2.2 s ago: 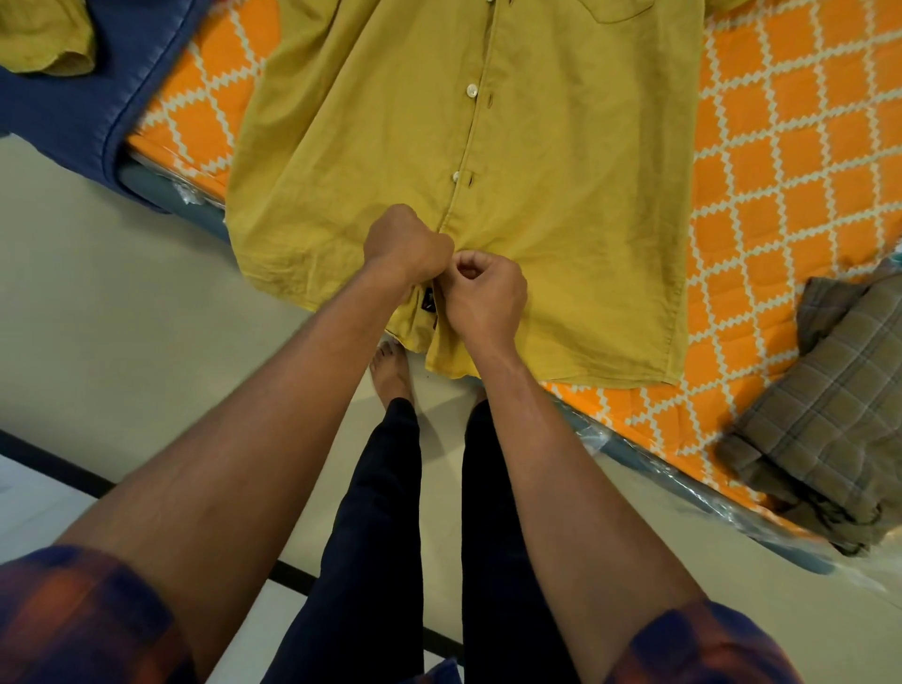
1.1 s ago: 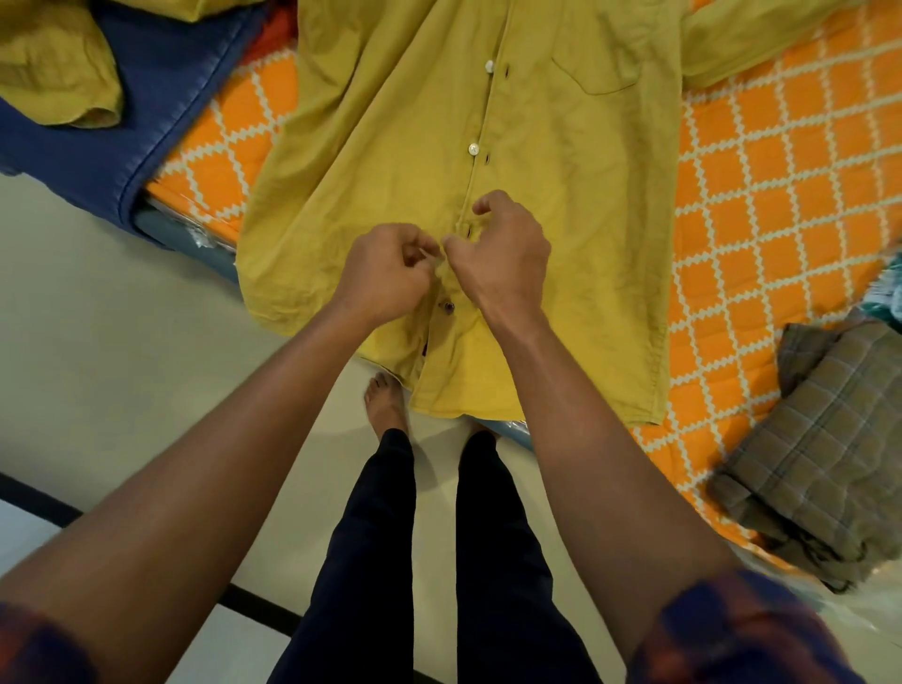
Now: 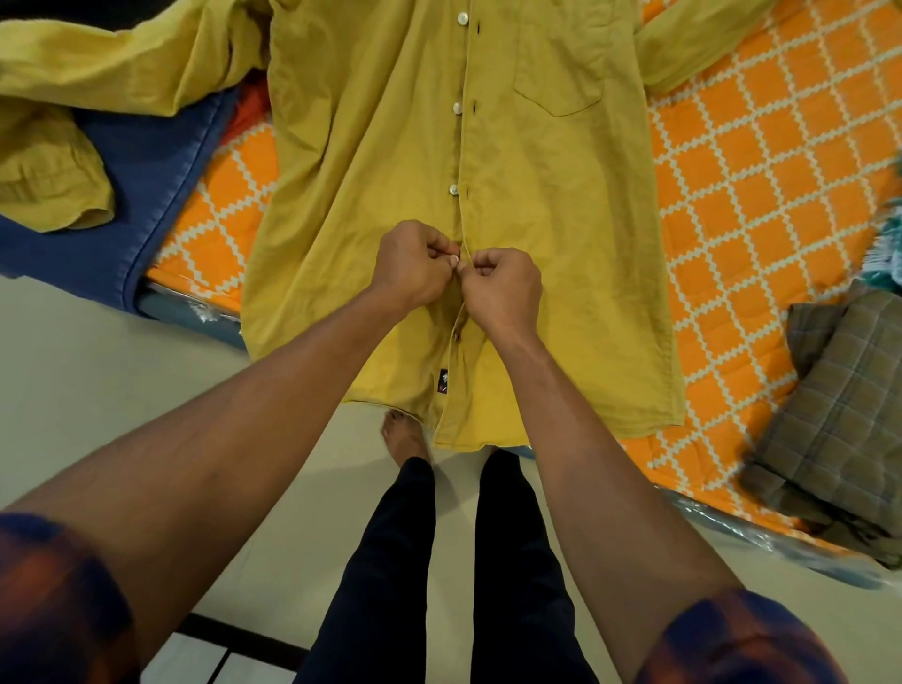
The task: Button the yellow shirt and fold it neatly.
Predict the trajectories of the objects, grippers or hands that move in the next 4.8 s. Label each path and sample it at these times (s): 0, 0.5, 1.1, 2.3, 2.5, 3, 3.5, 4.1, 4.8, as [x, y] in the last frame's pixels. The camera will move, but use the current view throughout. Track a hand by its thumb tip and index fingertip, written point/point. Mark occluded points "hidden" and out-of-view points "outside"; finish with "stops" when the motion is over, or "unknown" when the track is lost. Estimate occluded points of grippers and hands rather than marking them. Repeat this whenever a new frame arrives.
left hand: [448, 259]/[455, 255] [448, 258]/[454, 255] [442, 251]/[441, 253] [435, 259]/[440, 267] [436, 262]/[435, 280] [448, 261]/[451, 267] [436, 265]/[438, 269] [431, 200]/[449, 172] [450, 190]/[458, 194]
right hand: [461, 261]/[459, 273] [471, 265]/[461, 265] [448, 268]/[450, 273] [455, 270]/[453, 279] [455, 269]/[461, 278] [465, 270]/[458, 273] [452, 264]/[462, 287] [449, 203]/[468, 197] [470, 198]/[467, 219]

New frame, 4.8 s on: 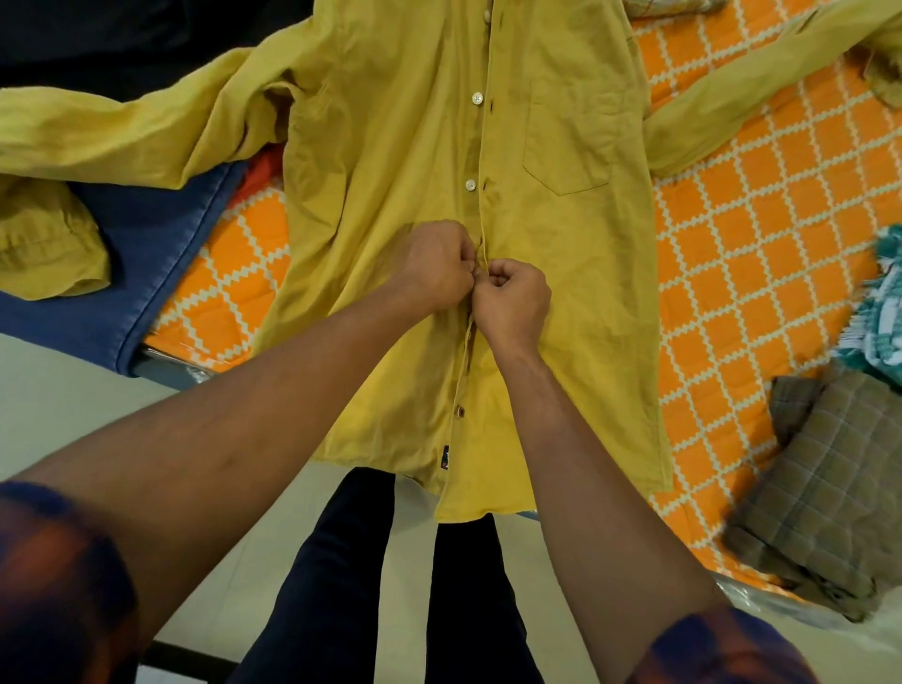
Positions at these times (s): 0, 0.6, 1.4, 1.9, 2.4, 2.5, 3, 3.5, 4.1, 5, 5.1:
left hand: [460, 261]/[467, 265] [464, 265]/[470, 265] [461, 251]/[461, 257] [453, 252]/[451, 258] [448, 255]/[454, 257] [446, 254]/[451, 258] [451, 262]/[460, 266] [448, 255]/[455, 260] [448, 257]/[455, 261] [461, 183]/[465, 177] [464, 183]/[468, 180]
right hand: [479, 269]/[476, 290] [471, 263]/[469, 266] [472, 266]/[473, 271] [470, 266]/[472, 275] [468, 269]/[472, 275] [469, 269]/[471, 275] [474, 264]/[467, 269] [475, 262]/[468, 266] [470, 273]/[481, 287] [498, 200]/[504, 222] [489, 201]/[487, 216]

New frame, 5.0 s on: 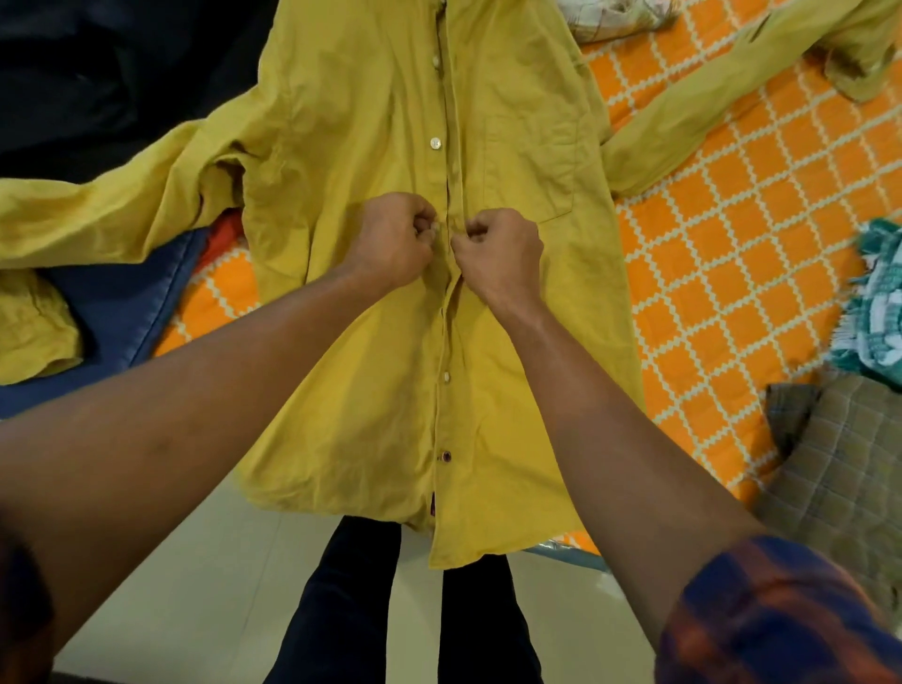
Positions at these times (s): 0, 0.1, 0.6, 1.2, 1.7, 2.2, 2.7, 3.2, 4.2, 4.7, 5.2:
left hand: [427, 223]/[432, 216] [430, 223]/[434, 218] [433, 225]/[439, 225] [434, 229]/[443, 226] [432, 220]/[443, 221] [442, 216]/[438, 219] [427, 219]/[434, 222] [424, 215]/[428, 213] [424, 219]/[422, 217] [431, 231]/[424, 219] [423, 233]/[410, 225]
right hand: [465, 237]/[472, 259] [456, 239]/[456, 253] [448, 231]/[445, 230] [462, 232]/[449, 230] [452, 235]/[454, 231] [448, 234]/[449, 234] [448, 227]/[445, 230] [445, 227]/[440, 232] [441, 227]/[438, 223] [450, 232]/[445, 213] [447, 233]/[436, 238]

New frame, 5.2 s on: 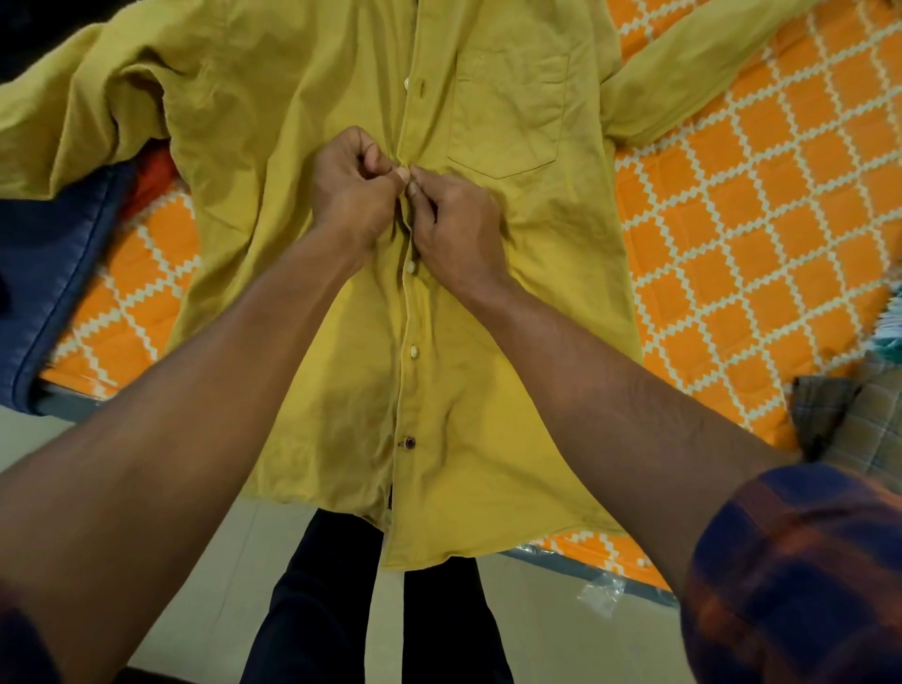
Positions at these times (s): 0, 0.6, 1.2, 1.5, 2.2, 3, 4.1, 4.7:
left hand: [394, 182]/[373, 169] [375, 106]/[386, 104] [408, 77]/[416, 77] [408, 77]/[418, 81] [417, 88]/[426, 83] [415, 71]/[412, 78] [409, 95]/[407, 67] outside
right hand: [422, 184]/[411, 190] [435, 139]/[432, 130] [440, 100]/[449, 126] [433, 99]/[428, 98] [427, 102]/[423, 111] [417, 87]/[424, 99] [435, 89]/[430, 127] [417, 6]/outside

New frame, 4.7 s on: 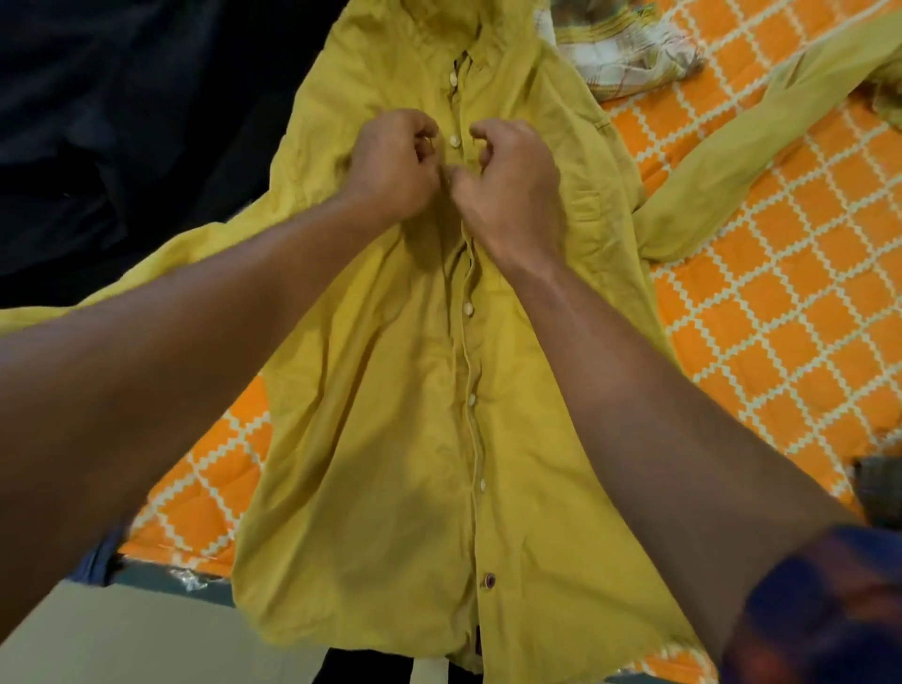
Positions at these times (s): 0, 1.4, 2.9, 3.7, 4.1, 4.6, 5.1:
left hand: [422, 148]/[434, 131] [453, 149]/[462, 151] [450, 143]/[453, 142] [467, 150]/[459, 133] [466, 153]/[463, 134] [425, 70]/[445, 27] [457, 109]/[473, 50]
right hand: [458, 168]/[466, 146] [463, 153]/[464, 172] [469, 166]/[469, 166] [480, 154]/[479, 150] [485, 158]/[475, 162] [468, 91]/[474, 64] [505, 97]/[504, 108]

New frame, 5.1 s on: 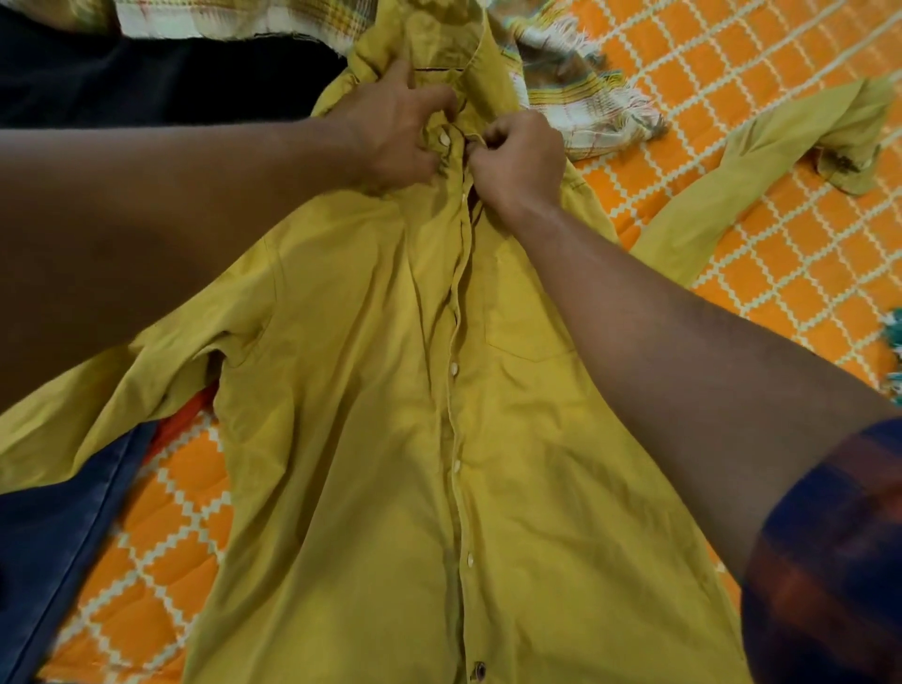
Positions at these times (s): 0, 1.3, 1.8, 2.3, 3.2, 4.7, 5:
left hand: [435, 164]/[450, 107] [416, 163]/[419, 160] [452, 150]/[443, 161] [445, 155]/[446, 163] [444, 158]/[447, 170] [449, 170]/[451, 171] [450, 168]/[449, 174]
right hand: [483, 154]/[482, 164] [469, 154]/[465, 155] [462, 163]/[466, 164] [454, 165]/[455, 171] [459, 172]/[459, 162] [454, 188]/[459, 171] [454, 190]/[460, 172]

